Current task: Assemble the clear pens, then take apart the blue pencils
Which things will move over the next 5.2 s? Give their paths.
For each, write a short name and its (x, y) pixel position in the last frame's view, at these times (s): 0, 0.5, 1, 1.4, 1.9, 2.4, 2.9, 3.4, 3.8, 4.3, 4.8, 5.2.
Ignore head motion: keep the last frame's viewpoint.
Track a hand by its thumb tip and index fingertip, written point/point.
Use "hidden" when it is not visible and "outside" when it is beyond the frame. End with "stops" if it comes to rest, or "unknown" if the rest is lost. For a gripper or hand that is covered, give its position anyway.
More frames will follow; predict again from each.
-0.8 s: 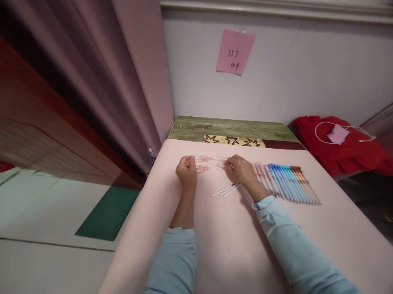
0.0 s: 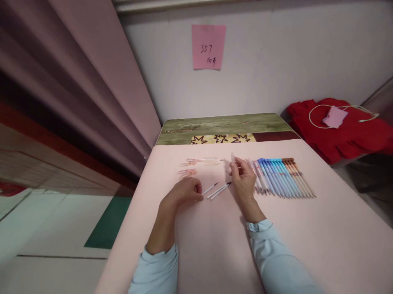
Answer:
clear pen barrel: (234, 164) (230, 165) (230, 162) (228, 162) (224, 165) (209, 176) (223, 165) (222, 166) (221, 168) (218, 172) stops
white pen refill: (209, 189) (203, 165) (209, 167) (209, 169) (209, 169) (201, 171) (221, 158) (216, 160) (213, 165) (209, 170) hidden hidden
clear pink pen top with clip: (187, 171) hidden hidden hidden hidden hidden (189, 172) (188, 169) (192, 167) (191, 168) (195, 167) (197, 167)
left hand: (200, 199)/(200, 196) (203, 174)/(199, 175) (202, 171)/(201, 171) (204, 173)/(202, 172) (203, 171)/(200, 170) (203, 169)/(200, 172) (184, 175)/(182, 176) (190, 172)/(188, 171) (188, 168)/(188, 166) (190, 168)/(190, 165) (200, 166)/(199, 166) (204, 167)/(202, 170)
right hand: (233, 164)/(233, 159) (230, 163)/(231, 160) (235, 160)/(232, 160) (232, 160)/(230, 162) (227, 163)/(225, 164) (210, 181)/(209, 178) (222, 168)/(222, 165) (222, 168)/(221, 165) (223, 171)/(220, 170) (219, 173)/(217, 172) (214, 175)/(216, 172) (217, 170)/(215, 179)

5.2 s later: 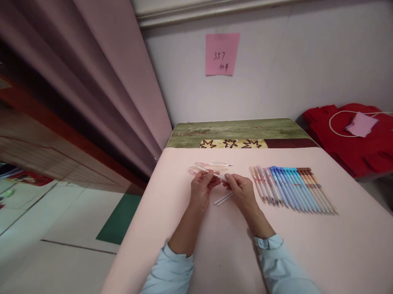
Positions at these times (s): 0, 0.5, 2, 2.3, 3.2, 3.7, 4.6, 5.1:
clear pen barrel: (223, 178) (221, 177) (218, 176) (218, 178) (274, 179) (273, 185) hidden hidden
clear pink pen top with clip: (206, 171) (204, 171) (202, 169) (203, 168) (269, 162) (268, 169) hidden hidden
left hand: (213, 172)/(211, 175) (210, 170)/(208, 174) (210, 170)/(208, 173) (212, 170)/(209, 172) (202, 168)/(203, 173) (184, 166)/(187, 171) (187, 170)/(189, 169) (184, 169)/(186, 171)
right hand: (226, 176)/(224, 185) (224, 177)/(223, 180) (219, 179)/(220, 176) (218, 178)/(220, 179) (274, 175)/(274, 180) (273, 181)/(276, 186) (241, 171)/(239, 173) (230, 166)/(229, 167)

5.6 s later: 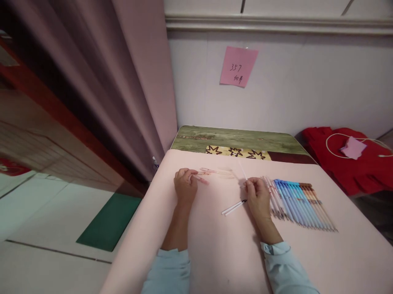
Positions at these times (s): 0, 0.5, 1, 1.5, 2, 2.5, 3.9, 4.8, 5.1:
white pen refill: (243, 171) (248, 166) (239, 171) (238, 176) (238, 173) (236, 173) (223, 178) (201, 170) (193, 169)
clear pink pen top with clip: (208, 170) (208, 170) (208, 170) (205, 175) (202, 172) (210, 173) (209, 174) (190, 169) (186, 169)
left hand: (191, 177)/(197, 174) (198, 177)/(199, 173) (200, 177)/(202, 175) (202, 177)/(203, 178) (201, 172)/(202, 172) (209, 174)/(211, 176) (225, 178)/(223, 177) (198, 167)/(199, 167) (190, 167)/(191, 167)
right hand: (250, 181)/(248, 183) (253, 175)/(250, 174) (250, 175)/(248, 173) (249, 175)/(248, 174) (251, 173)/(250, 174) (248, 173)/(247, 174) (231, 182)/(231, 185) (253, 184)/(250, 187) (246, 183)/(243, 184)

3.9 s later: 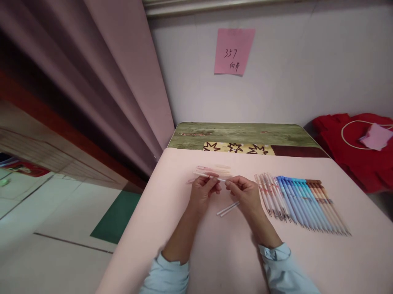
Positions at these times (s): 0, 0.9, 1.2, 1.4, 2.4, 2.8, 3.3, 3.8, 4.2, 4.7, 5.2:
white pen refill: (217, 179) (194, 170) (185, 169) (191, 170) (202, 174) (203, 174) (208, 177) hidden hidden hidden hidden
clear pink pen top with clip: (203, 174) (182, 169) (179, 169) (182, 169) (190, 168) (190, 169) (196, 171) (199, 171) stops
clear pen barrel: (223, 175) (223, 175) (223, 175) (226, 176) (224, 184) (225, 183) (222, 183) stops
left hand: (218, 178)/(217, 177) (191, 167)/(192, 167) (183, 168)/(183, 167) (186, 167)/(187, 167) (201, 171)/(201, 171) (201, 171)/(201, 171) (208, 175)/(209, 174) (211, 177)/(213, 175) stops
right hand: (225, 183)/(227, 185) (250, 184)/(247, 186) (243, 182)/(240, 183) (233, 179)/(235, 177) (226, 188)/(226, 186) (227, 187)/(226, 185) (222, 187)/(223, 182) (226, 184)/(223, 190) (222, 185)/(222, 190) (225, 183)/(220, 192) (219, 187)/(221, 184)

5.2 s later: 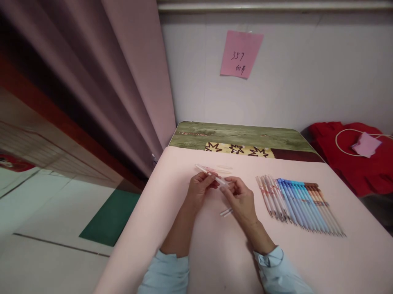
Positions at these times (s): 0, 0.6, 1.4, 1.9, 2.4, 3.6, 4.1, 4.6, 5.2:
clear pink pen top with clip: (204, 170) (204, 169) (210, 165) (285, 180) (281, 186) hidden hidden hidden hidden
clear pen barrel: (223, 183) (221, 182) (219, 181) (291, 201) (286, 205) hidden hidden hidden hidden
clear pen barrel: (225, 167) (225, 167) (225, 167) (225, 167) (225, 167) (225, 167) (232, 179) (229, 187) (229, 187)
clear pink pen top with clip: (203, 179) (203, 179) (203, 179) (203, 179) (203, 179) (201, 174) (200, 173) (198, 172) (205, 174)
left hand: (216, 177)/(217, 176) (217, 176)/(216, 177) (222, 179)/(214, 179) (198, 165)/(197, 168) (191, 166)/(190, 167) (200, 177)/(201, 175) unknown
right hand: (223, 187)/(225, 184) (221, 184)/(223, 189) (218, 185)/(219, 184) (291, 195)/(291, 200) (292, 201)/(290, 204) (233, 167)/(231, 167) (242, 179)/(242, 180) (252, 184)/(250, 186) (238, 211)/(236, 209)

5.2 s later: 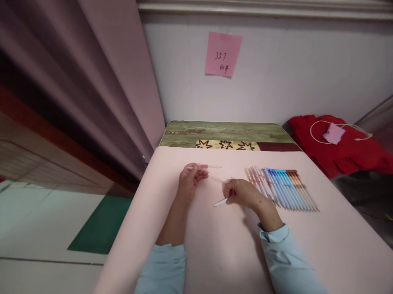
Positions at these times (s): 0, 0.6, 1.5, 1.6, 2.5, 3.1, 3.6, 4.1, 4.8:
clear pen barrel: (217, 180) (217, 180) (216, 175) (216, 174) (215, 175) (215, 176) (213, 168) (213, 174) (215, 172)
clear pink pen top with clip: (195, 168) (196, 171) (187, 166) (186, 166) (191, 165) (192, 166) (193, 167) (189, 165) (197, 166)
white pen refill: (222, 201) (223, 169) (198, 167) (198, 167) (203, 169) (203, 170) (202, 168) (201, 169) (207, 169)
left hand: (199, 165)/(199, 167) (205, 171)/(206, 169) (191, 164)/(189, 171) (191, 164)/(189, 171) (196, 165)/(193, 172) (197, 165)/(194, 172) (200, 167)/(197, 165) (192, 164)/(191, 165) (202, 166)/(201, 166)
right hand: (230, 201)/(227, 199) (228, 175)/(227, 179) (221, 177)/(222, 176) (221, 177)/(221, 175) (219, 179)/(218, 177) (218, 179)/(218, 178) (220, 176)/(219, 176) (220, 180)/(220, 180) (219, 174)/(220, 175)

